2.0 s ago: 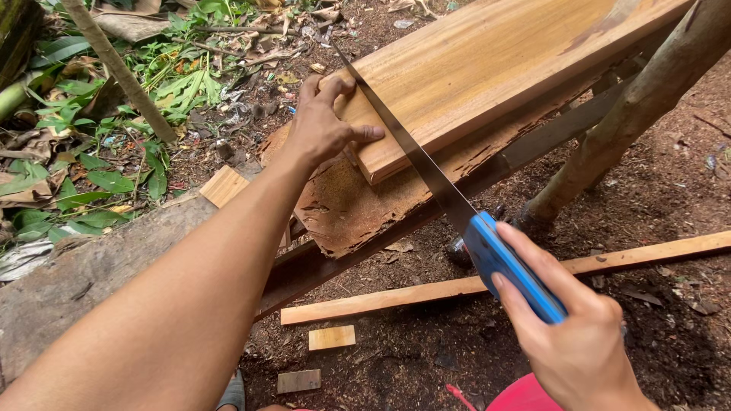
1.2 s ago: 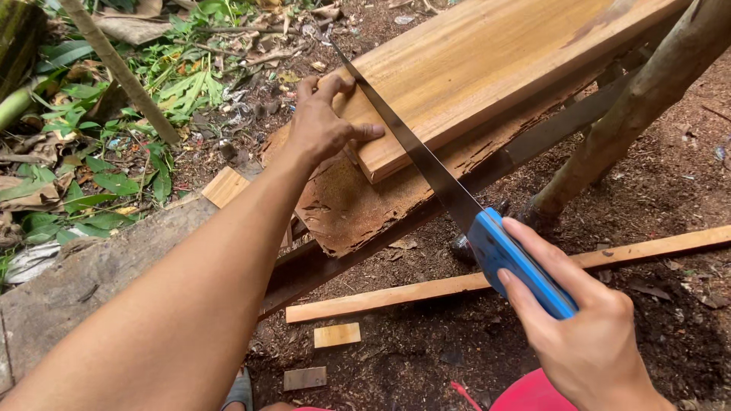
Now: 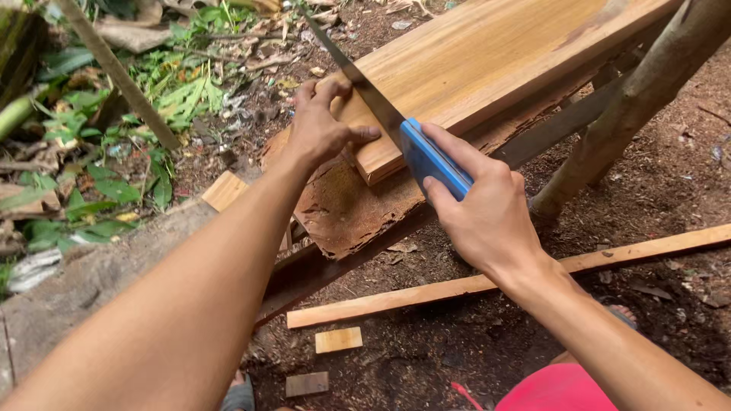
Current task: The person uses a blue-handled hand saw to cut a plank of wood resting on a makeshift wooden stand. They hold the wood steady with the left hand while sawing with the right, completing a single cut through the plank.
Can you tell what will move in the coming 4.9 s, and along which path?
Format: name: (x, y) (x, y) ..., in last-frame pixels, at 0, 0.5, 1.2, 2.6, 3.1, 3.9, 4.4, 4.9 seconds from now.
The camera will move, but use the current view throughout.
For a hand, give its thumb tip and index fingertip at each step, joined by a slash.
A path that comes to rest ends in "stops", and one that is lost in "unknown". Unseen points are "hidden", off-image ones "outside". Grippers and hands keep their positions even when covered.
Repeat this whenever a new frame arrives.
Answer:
blue-handled hand saw: (399, 128) (442, 71) (463, 97) (421, 151) (413, 138) (423, 141) (445, 183) (401, 125)
left hand: (378, 132)/(347, 91) (392, 124)/(371, 75) (380, 116)/(379, 79) (356, 105)/(338, 63) (383, 110)/(334, 62) (380, 106)/(341, 67) (373, 108)/(338, 66) (372, 111)/(338, 69)
right hand: (429, 183)/(433, 125) (474, 157)/(500, 80) (498, 180)/(521, 123) (459, 209)/(464, 159) (440, 190)/(447, 138) (452, 194)/(457, 144) (481, 245)/(485, 189) (431, 175)/(434, 121)

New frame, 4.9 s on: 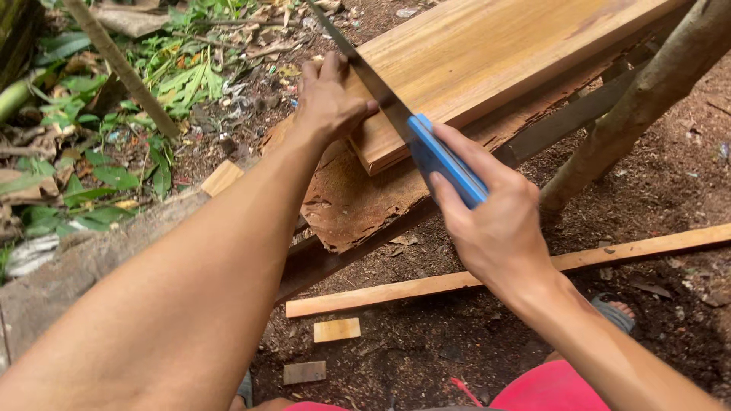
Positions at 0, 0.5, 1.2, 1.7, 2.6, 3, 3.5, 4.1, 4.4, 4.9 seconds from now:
blue-handled hand saw: (405, 123) (410, 130) (416, 132) (437, 173) (423, 154) (437, 165) (460, 197) (465, 204) (405, 135) (418, 149)
right hand: (435, 176)/(440, 120) (441, 185)/(447, 131) (450, 193)/(457, 139) (465, 231)/(477, 175) (457, 221)/(466, 164) (467, 232)/(476, 179) (489, 259)/(501, 198) (499, 272)/(508, 209) (438, 192)/(442, 138) (451, 205)/(459, 150)

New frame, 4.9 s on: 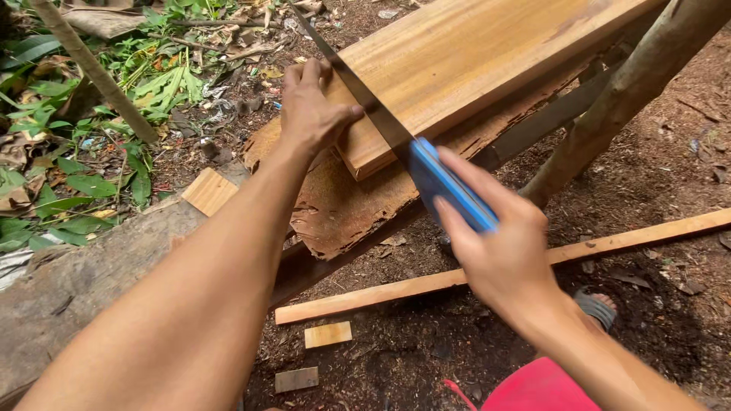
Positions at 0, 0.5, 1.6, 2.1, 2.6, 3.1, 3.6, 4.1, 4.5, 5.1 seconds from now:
blue-handled hand saw: (405, 147) (402, 160) (405, 146) (445, 197) (449, 202) (410, 155) (401, 134) (442, 197) (429, 180) (387, 124)
right hand: (440, 201)/(445, 147) (441, 219)/(444, 163) (441, 203)/(446, 152) (475, 253)/(484, 195) (486, 268)/(494, 210) (449, 220)/(453, 167) (442, 194)/(447, 142) (474, 253)/(485, 198) (467, 249)/(474, 193) (425, 183)/(428, 130)

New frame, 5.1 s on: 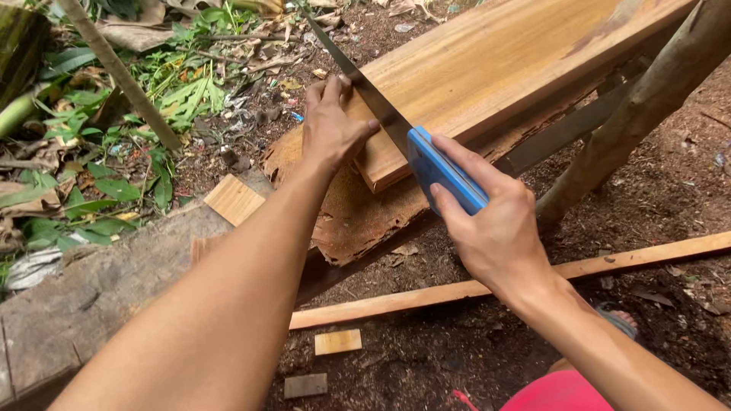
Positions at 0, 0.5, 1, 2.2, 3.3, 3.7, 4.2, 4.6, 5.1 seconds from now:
blue-handled hand saw: (403, 136) (428, 168) (465, 214) (473, 225) (403, 137) (398, 132) (403, 132) (459, 211) (408, 137)
left hand: (385, 122)/(348, 86) (381, 124)/(349, 83) (379, 124)/(351, 85) (376, 122)/(348, 83) (373, 121)/(327, 80) (349, 92)/(296, 80) (356, 91)/(306, 78) (355, 96)/(321, 89) (358, 93)/(326, 85)
right hand: (440, 195)/(444, 142) (465, 230)/(472, 180) (495, 273)/(506, 218) (510, 293)/(520, 236) (432, 190)/(439, 133) (430, 203)/(428, 142) (440, 192)/(427, 190) (505, 290)/(505, 252) (445, 208)/(453, 163)

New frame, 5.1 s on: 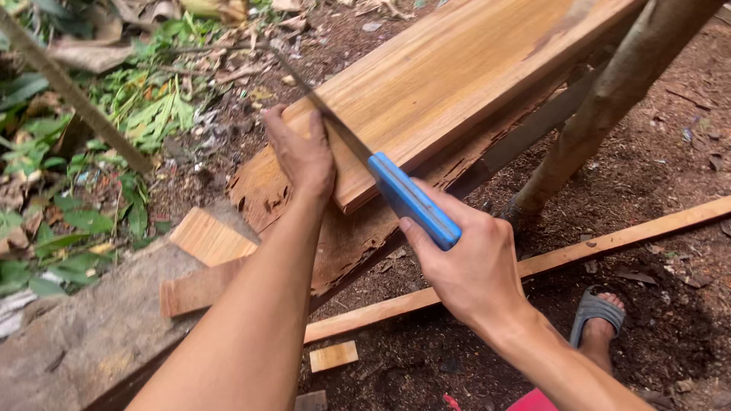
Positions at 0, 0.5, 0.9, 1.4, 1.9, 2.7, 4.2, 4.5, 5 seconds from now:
blue-handled hand saw: (367, 159) (364, 155) (416, 211) (375, 171) (381, 178) (362, 161) (408, 217) (361, 162) (412, 215)
left hand: (318, 109)/(284, 103) (315, 110)/(292, 99) (314, 104)/(291, 96) (311, 105)/(288, 97) (313, 103)/(290, 95) (309, 106)/(288, 99) (296, 107)/(289, 95) (298, 106)/(281, 95) (304, 106)/(280, 98)
right hand: (411, 229)/(417, 180) (400, 208)/(402, 157) (459, 273)/(464, 216) (417, 233)/(420, 176) (416, 237)/(421, 182) (407, 224)/(407, 171) (447, 272)/(449, 210) (401, 217)/(401, 163) (447, 276)/(455, 219)

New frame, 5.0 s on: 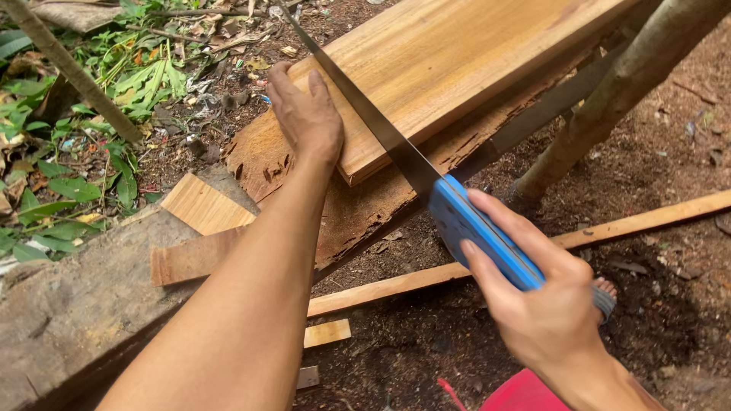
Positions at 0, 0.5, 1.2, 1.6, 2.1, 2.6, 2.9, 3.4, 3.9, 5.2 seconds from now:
blue-handled hand saw: (427, 183) (444, 206) (445, 197) (401, 145) (390, 138) (436, 184) (400, 147) (391, 139) (455, 207) (448, 207)
right hand: (463, 246)/(473, 187) (481, 273)/(491, 213) (481, 264)/(490, 201) (444, 216)/(447, 157) (437, 209)/(440, 154) (471, 249)/(480, 188) (443, 216)/(447, 160) (433, 203)/(438, 147) (493, 269)/(504, 208) (485, 273)/(494, 210)

